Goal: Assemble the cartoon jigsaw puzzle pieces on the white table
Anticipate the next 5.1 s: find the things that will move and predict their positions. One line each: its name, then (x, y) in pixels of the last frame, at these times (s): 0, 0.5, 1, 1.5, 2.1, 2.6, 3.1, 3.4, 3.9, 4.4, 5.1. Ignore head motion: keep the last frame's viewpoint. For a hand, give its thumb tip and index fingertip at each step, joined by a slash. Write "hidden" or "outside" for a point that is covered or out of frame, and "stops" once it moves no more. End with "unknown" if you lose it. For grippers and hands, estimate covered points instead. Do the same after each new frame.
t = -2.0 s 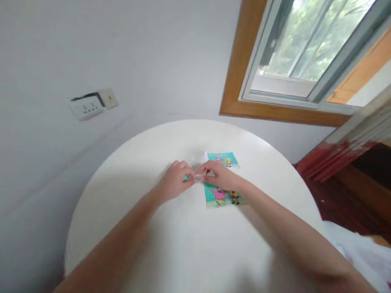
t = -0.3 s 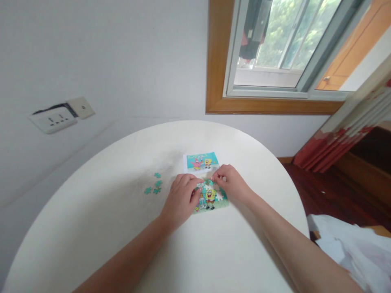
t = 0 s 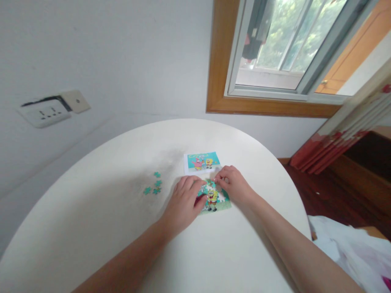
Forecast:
teal jigsaw piece: (214, 180) (215, 181) (216, 179) (217, 172) (215, 176) (212, 183) (210, 183) (210, 182) (211, 182) (211, 182) hidden
right hand: (215, 179)/(216, 184) (216, 182)/(216, 187) (217, 180)/(218, 184) (216, 174)/(220, 174) (220, 180)/(213, 174) (220, 183)/(214, 185) (218, 185)/(210, 186) (219, 183)/(209, 178) (218, 188)/(213, 183) (221, 186)/(214, 185) (223, 189)/(216, 190)

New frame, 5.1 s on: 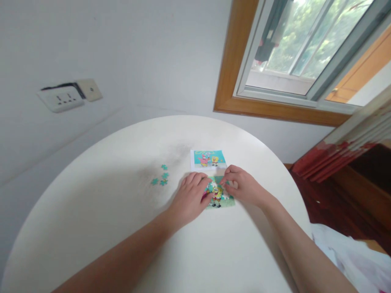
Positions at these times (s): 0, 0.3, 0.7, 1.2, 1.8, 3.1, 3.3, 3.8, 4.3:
teal jigsaw piece with yellow marks: (163, 182) (163, 182) (163, 182) (163, 182) (161, 187) (225, 180) (227, 181) (226, 189) (224, 190)
left hand: (211, 194)/(214, 183) (211, 193)/(214, 184) (187, 164)/(193, 157) (135, 158)/(143, 153) (150, 161)/(155, 157) (198, 205)/(209, 195) (199, 204)/(208, 198) (200, 205)/(209, 194) (200, 205)/(210, 193)
right hand: (228, 187)/(221, 187) (229, 187)/(221, 188) (212, 181)/(203, 180) (170, 186)/(164, 184) (169, 188)/(164, 188) (234, 184)/(224, 183) (233, 185)/(227, 181) (234, 189)/(225, 190) (233, 192)/(223, 192)

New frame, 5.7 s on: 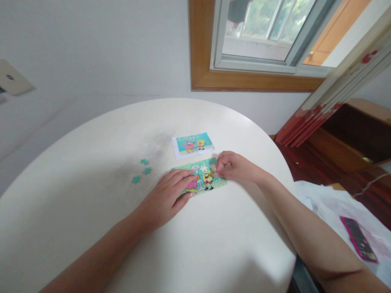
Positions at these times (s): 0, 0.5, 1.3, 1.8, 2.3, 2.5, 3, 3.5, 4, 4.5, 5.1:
teal jigsaw piece: (145, 162) (145, 162) (145, 162) (145, 162) (145, 162) (145, 162) (145, 162) (145, 162) (147, 165) (188, 147) (213, 167)
left hand: (190, 193)/(198, 180) (190, 192)/(198, 179) (190, 193)/(198, 180) (189, 193)/(198, 180) (190, 193)/(198, 179) (190, 194)/(198, 181) (179, 183)/(185, 172) (100, 157)/(110, 150) (108, 157)/(116, 151) (158, 172)/(167, 165) (202, 204)/(211, 187)
right hand: (217, 174)/(218, 176) (216, 174)/(217, 175) (223, 173)/(219, 175) (223, 173)/(219, 176) (220, 173)/(216, 177) (221, 173)/(217, 177) (217, 168)/(214, 171) (153, 164)/(147, 162) (150, 167)/(147, 167) (187, 150)/(186, 148) (218, 168)/(215, 169)

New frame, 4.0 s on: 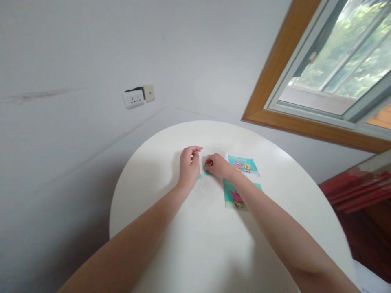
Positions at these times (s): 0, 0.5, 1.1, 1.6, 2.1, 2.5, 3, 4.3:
teal jigsaw piece: (206, 166) (245, 164) (260, 189) (258, 189) (257, 189) (258, 187) (259, 189) hidden
left hand: (196, 152)/(201, 150) (222, 175)/(229, 172) (247, 216)/(256, 205) (245, 215)/(256, 204) (245, 215)/(256, 204) (245, 215)/(257, 204) (245, 215)/(256, 204) (249, 219)/(257, 205)
right hand: (208, 168)/(206, 168) (245, 166)/(243, 165) (265, 191)/(260, 191) (262, 191)/(258, 191) (261, 191)/(257, 191) (264, 188)/(259, 187) (266, 195)/(260, 193) (258, 178)/(252, 180)

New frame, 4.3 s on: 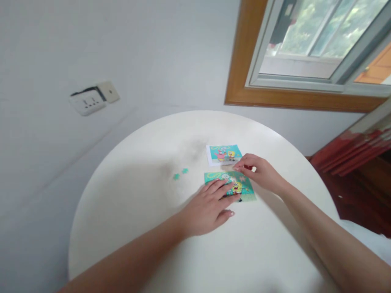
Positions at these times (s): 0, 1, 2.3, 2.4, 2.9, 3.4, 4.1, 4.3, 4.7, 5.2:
teal jigsaw piece: (176, 177) (176, 182) (174, 182) (174, 181) (174, 182) (173, 185) (195, 163) (230, 164) (244, 171) (237, 172)
left hand: (233, 215)/(241, 197) (230, 216)/(223, 215) (228, 219)/(222, 218) (228, 219)/(223, 218) (227, 218)/(223, 218) (228, 219)/(224, 217) (223, 210)/(220, 212) (226, 206)/(225, 207) (227, 205)/(238, 195) (226, 205)/(235, 191)
right hand: (239, 168)/(234, 170) (182, 180)/(179, 181) (179, 183)/(175, 181) (178, 184)/(172, 177) (179, 184)/(174, 181) (177, 186)/(174, 182) (195, 164)/(195, 163) (232, 165)/(232, 164) (245, 172)/(244, 172) (238, 172)/(239, 175)

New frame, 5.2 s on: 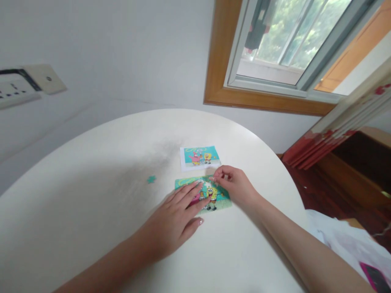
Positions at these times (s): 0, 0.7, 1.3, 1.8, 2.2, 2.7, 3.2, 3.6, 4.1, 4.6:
teal jigsaw piece: (152, 179) (152, 179) (152, 179) (152, 179) (152, 179) (152, 179) (153, 182) (175, 162) (222, 176) (221, 177)
left hand: (199, 219)/(210, 200) (199, 219)/(211, 201) (199, 220)/(210, 201) (200, 221)/(211, 201) (201, 222)/(211, 202) (202, 223)/(208, 203) (203, 226)/(209, 203) (203, 225)/(209, 203) (201, 222)/(210, 202) (201, 221)/(211, 200)
right hand: (214, 178)/(215, 181) (210, 181)/(211, 181) (214, 176)/(211, 176) (213, 185)/(211, 186) (215, 185)/(213, 187) (162, 179)/(153, 177) (156, 183)/(154, 181) (176, 166)/(175, 162) (220, 176)/(225, 179) (221, 178)/(223, 181)

